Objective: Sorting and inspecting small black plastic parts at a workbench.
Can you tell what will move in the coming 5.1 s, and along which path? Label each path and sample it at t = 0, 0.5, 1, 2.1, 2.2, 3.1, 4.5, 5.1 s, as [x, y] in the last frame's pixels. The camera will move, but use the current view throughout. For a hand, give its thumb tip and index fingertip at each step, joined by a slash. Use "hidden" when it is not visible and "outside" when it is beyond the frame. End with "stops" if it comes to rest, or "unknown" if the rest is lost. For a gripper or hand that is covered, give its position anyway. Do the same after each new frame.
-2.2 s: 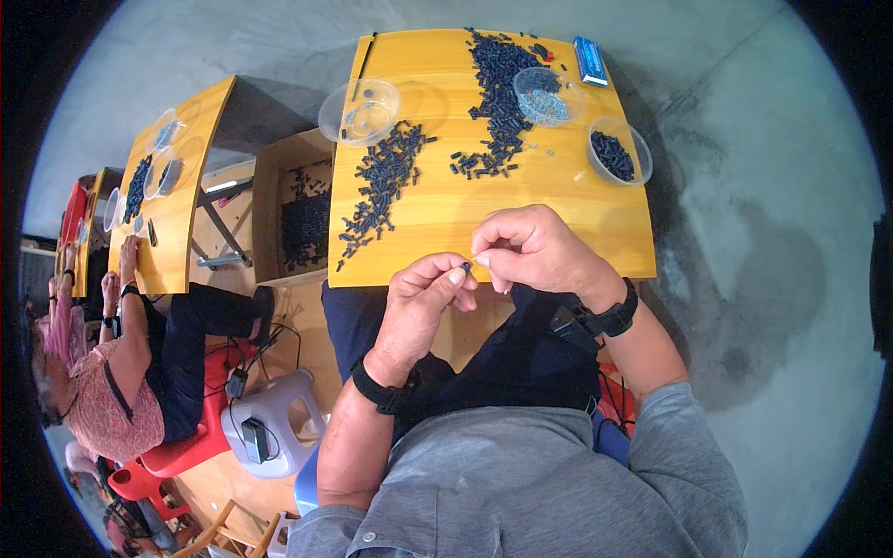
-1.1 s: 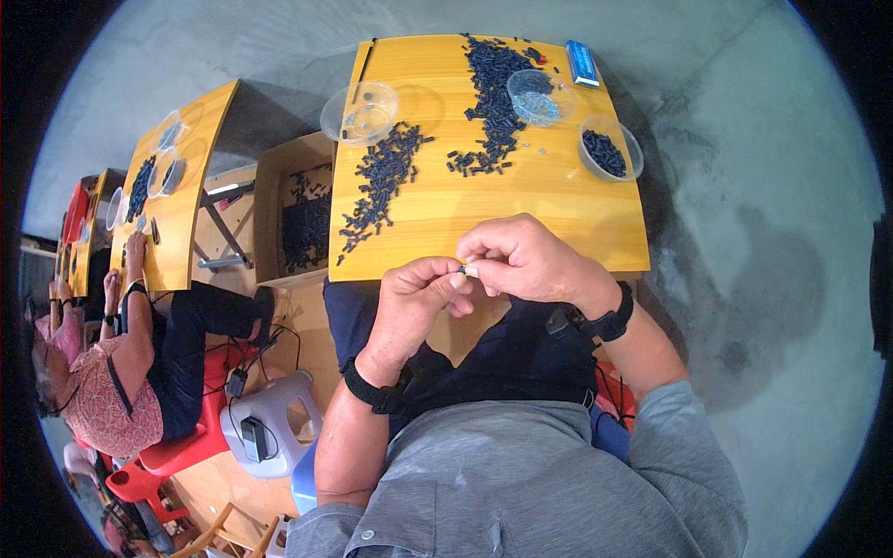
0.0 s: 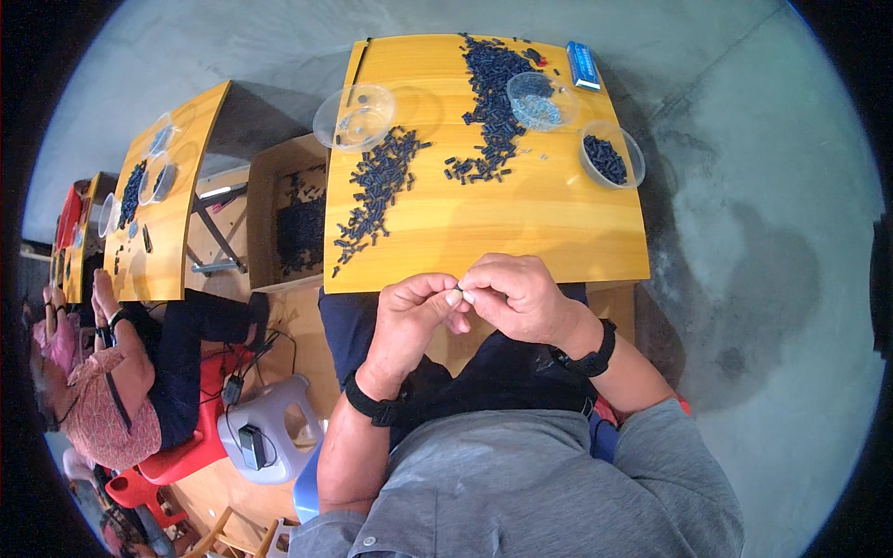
right hand: [473, 293]/[468, 291] [472, 292]/[465, 287] [472, 298]/[456, 284] [466, 298]/[476, 286] [465, 300]/[475, 288] [499, 176]/[504, 176] [462, 265]/[453, 263] [460, 274]/[454, 270]

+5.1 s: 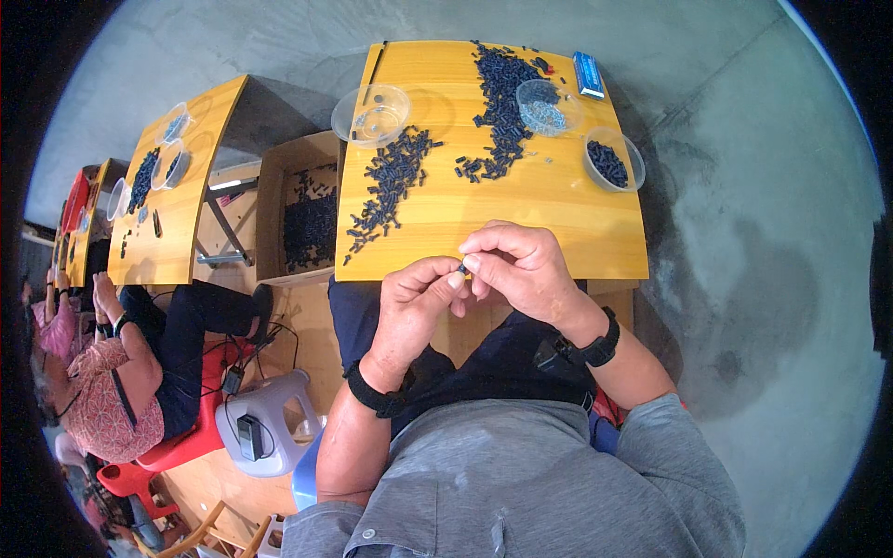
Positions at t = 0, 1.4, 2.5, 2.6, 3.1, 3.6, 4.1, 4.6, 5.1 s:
left hand: [456, 274]/[469, 273] [462, 281]/[470, 276] [463, 276]/[468, 268] [467, 277]/[474, 270] [470, 286]/[483, 283] [448, 282]/[462, 275] [463, 273]/[462, 256] [436, 240]/[437, 238] [436, 242]/[436, 237]
right hand: [471, 259]/[465, 255] [471, 260]/[466, 268] [477, 237]/[480, 282] [474, 240]/[477, 298] [466, 256]/[489, 307] [451, 261]/[459, 296] [562, 190]/[563, 220] [563, 169]/[564, 169] [506, 181]/[509, 172]

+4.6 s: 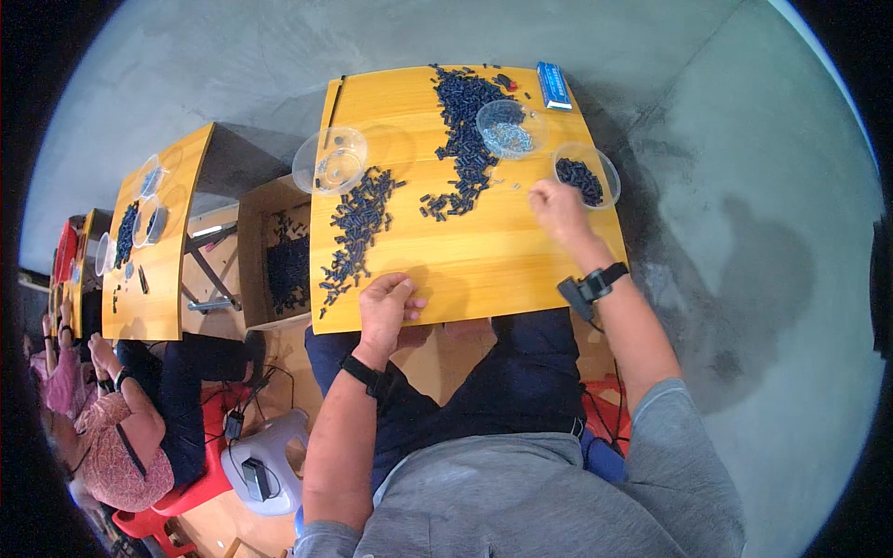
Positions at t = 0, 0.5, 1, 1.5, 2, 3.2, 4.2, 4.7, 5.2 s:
small black plastic part: hidden hidden [470, 203] [460, 238] [437, 273] [428, 288] [431, 308] stops
left hand: [409, 284]/[410, 280] [409, 285]/[409, 279] [408, 284]/[410, 278] [425, 279]/[421, 265] [438, 282]/[446, 273] [428, 296]/[431, 287] [428, 316]/[433, 308] [433, 318]/[438, 312] [439, 322]/[446, 316]
right hand: [532, 194]/[534, 194] [474, 213]/[477, 203] [473, 207]/[476, 203] [464, 245]/[463, 243] [444, 280]/[443, 278] [521, 187]/[523, 189] [450, 296]/[445, 299] [445, 313]/[440, 309] [449, 331]/[456, 327]

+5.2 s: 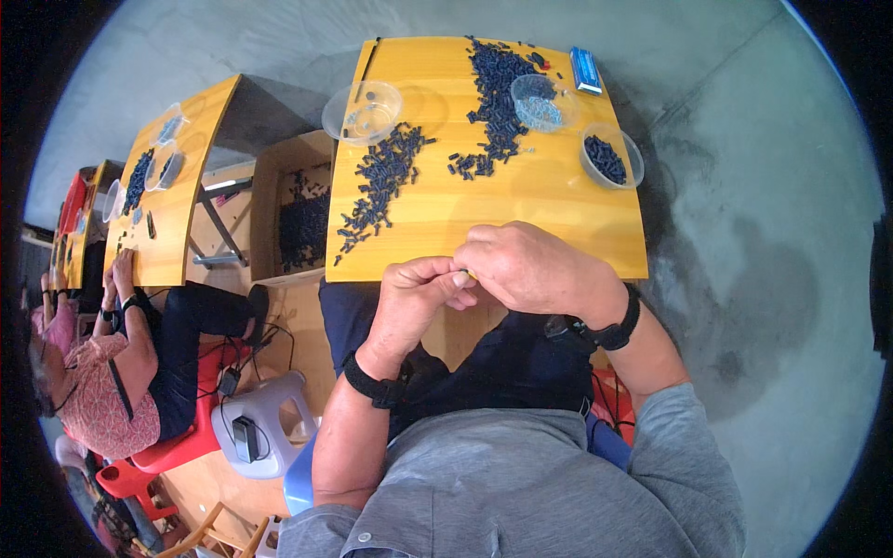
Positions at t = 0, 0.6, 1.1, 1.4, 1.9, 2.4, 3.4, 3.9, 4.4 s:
left hand: [462, 272]/[470, 268] [451, 264]/[460, 262] [460, 276]/[468, 276] [465, 279]/[473, 280] [446, 263]/[451, 259] [445, 256]/[453, 254] [450, 266]/[458, 263] [453, 272]/[460, 266] [457, 272]/[467, 269]
right hand: [475, 278]/[482, 275] [469, 263]/[466, 254] [474, 284]/[473, 277] [481, 281]/[476, 279] [492, 180]/[500, 172] [499, 175]/[509, 180] [471, 234]/[463, 246] [470, 237]/[464, 251] [471, 246]/[467, 256]

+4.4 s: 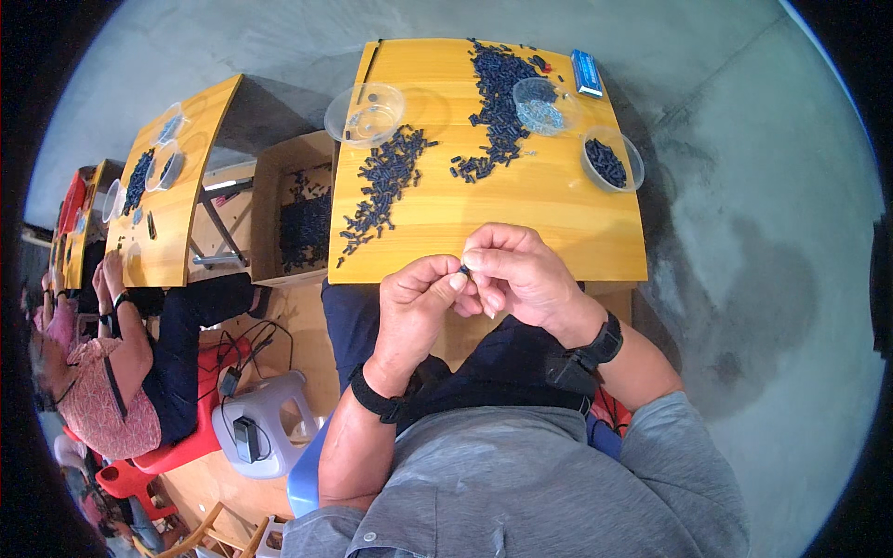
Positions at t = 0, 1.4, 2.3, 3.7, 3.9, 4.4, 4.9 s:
small black plastic part: hidden hidden hidden hidden hidden [446, 186] [444, 217]
left hand: [460, 276]/[470, 273] [469, 270]/[475, 271] [459, 282]/[475, 266] [423, 238]/[421, 237] [425, 239]/[423, 236] [422, 240]/[422, 235] [444, 229]/[452, 223]
right hand: [475, 250]/[470, 260] [477, 229]/[479, 295] [453, 253]/[474, 293] [464, 174]/[465, 172] [453, 177]/[462, 179] [450, 191]/[449, 196] [453, 220]/[450, 223]

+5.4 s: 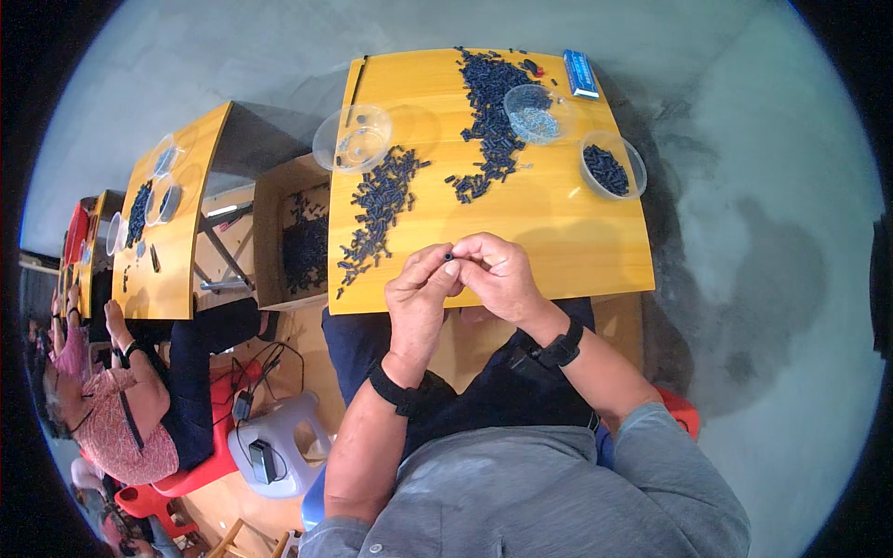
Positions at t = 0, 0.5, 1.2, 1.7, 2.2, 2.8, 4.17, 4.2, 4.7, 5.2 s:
small black plastic part: [449, 257] [438, 262] [430, 266] [426, 267] [446, 279] [451, 296] hidden hidden [461, 305] [456, 300]
tiny metal spring: hidden hidden hidden hidden [483, 231] [457, 296] hidden hidden hidden hidden
left hand: [451, 266]/[452, 249] [437, 271]/[441, 260] [434, 275]/[435, 269] [429, 275]/[431, 270] [445, 288]/[448, 280] [445, 305]/[452, 297] [454, 311]/[461, 309] [455, 313]/[462, 311] [460, 315]/[464, 310] [454, 308]/[459, 304]
right hand: [457, 262]/[453, 257] [454, 262]/[449, 265] [527, 167]/[524, 163] [534, 170]/[535, 170] [491, 231]/[482, 233] [473, 290]/[457, 293] [468, 318]/[459, 317] [469, 321]/[461, 320] [481, 204]/[481, 204] [470, 200]/[471, 198]

